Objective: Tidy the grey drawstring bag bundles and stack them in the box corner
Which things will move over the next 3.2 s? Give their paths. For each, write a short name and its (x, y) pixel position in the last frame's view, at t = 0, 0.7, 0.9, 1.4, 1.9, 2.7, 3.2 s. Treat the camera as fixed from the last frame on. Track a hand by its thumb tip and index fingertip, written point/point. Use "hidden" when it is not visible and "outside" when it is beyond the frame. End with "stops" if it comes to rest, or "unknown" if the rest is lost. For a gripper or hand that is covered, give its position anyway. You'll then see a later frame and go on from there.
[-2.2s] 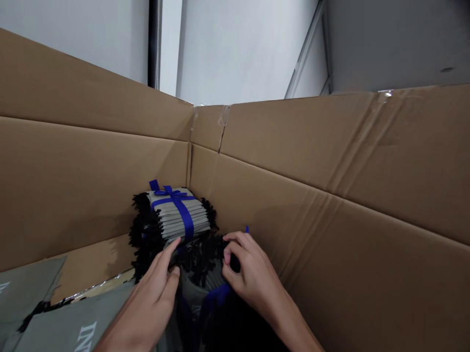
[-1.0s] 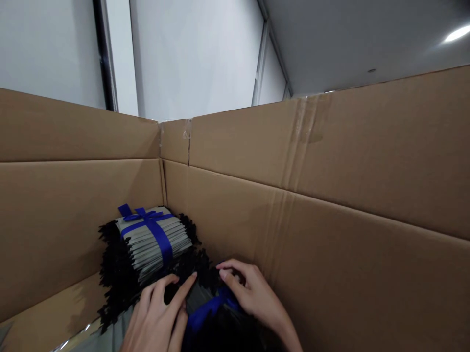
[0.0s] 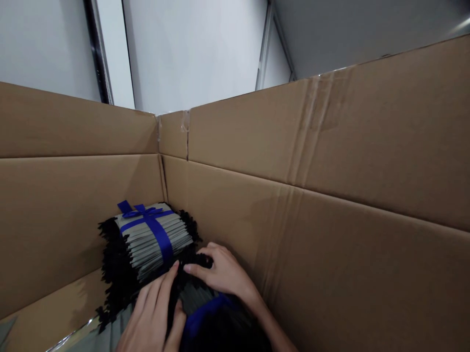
grey bag bundle tied with blue ribbon: (206, 311) (203, 309) (202, 312) (197, 316) stops
left hand: (175, 301)/(177, 266) (179, 262)/(182, 258) (170, 263)/(176, 260) (162, 274)/(170, 271) (162, 285)/(166, 276) (151, 294)/(160, 287) (151, 293)/(161, 287)
right hand: (185, 270)/(191, 264) (192, 257)/(193, 260) (196, 257)/(194, 261) (188, 258)/(187, 259) (170, 274)/(170, 269) (179, 257)/(180, 268) (180, 258)/(180, 268)

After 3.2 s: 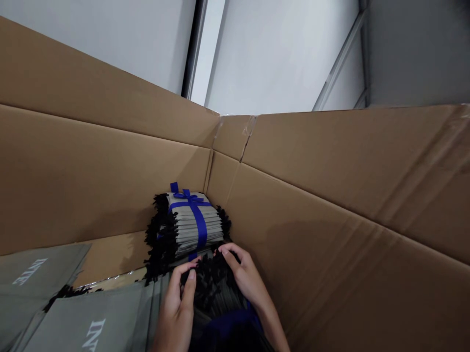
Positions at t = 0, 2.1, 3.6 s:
grey bag bundle tied with blue ribbon: (222, 308) (230, 228) (194, 220)
left hand: (194, 268)/(197, 265) (164, 230)/(188, 218) (106, 265)/(107, 253)

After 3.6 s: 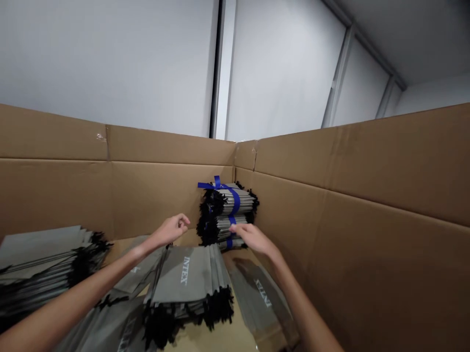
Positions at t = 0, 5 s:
small stack of grey drawstring bags: (114, 328) outside
right hand: (230, 224)/(228, 230) outside

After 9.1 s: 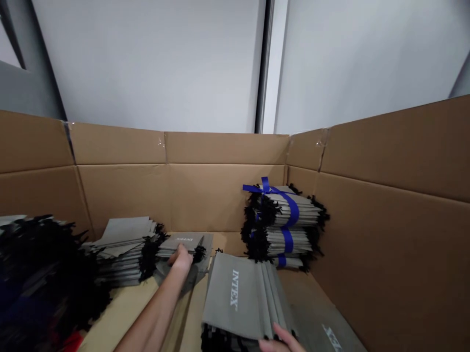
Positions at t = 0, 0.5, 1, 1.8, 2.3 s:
large fanned stack of grey drawstring bags: (244, 298) (244, 298) (244, 298) (246, 293) (241, 282)

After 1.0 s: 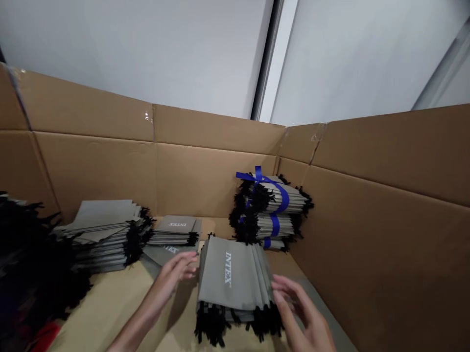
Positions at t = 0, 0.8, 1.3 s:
large fanned stack of grey drawstring bags: (235, 284) (237, 273) (232, 263)
right hand: (272, 282)/(270, 274) (279, 260)/(270, 260) (276, 265)/(268, 260)

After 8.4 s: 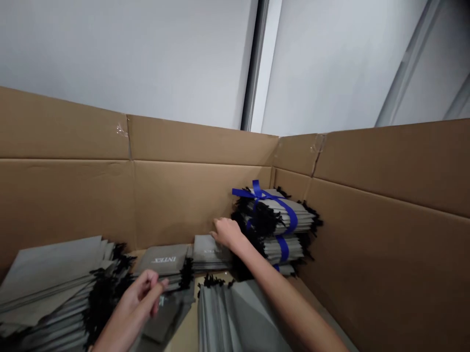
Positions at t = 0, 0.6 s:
large fanned stack of grey drawstring bags: (242, 318) outside
small stack of grey drawstring bags: (211, 251) (215, 262)
left hand: (170, 279)/(155, 296) (210, 349)/(206, 329)
right hand: (213, 231)/(217, 226) (235, 334)/(231, 300)

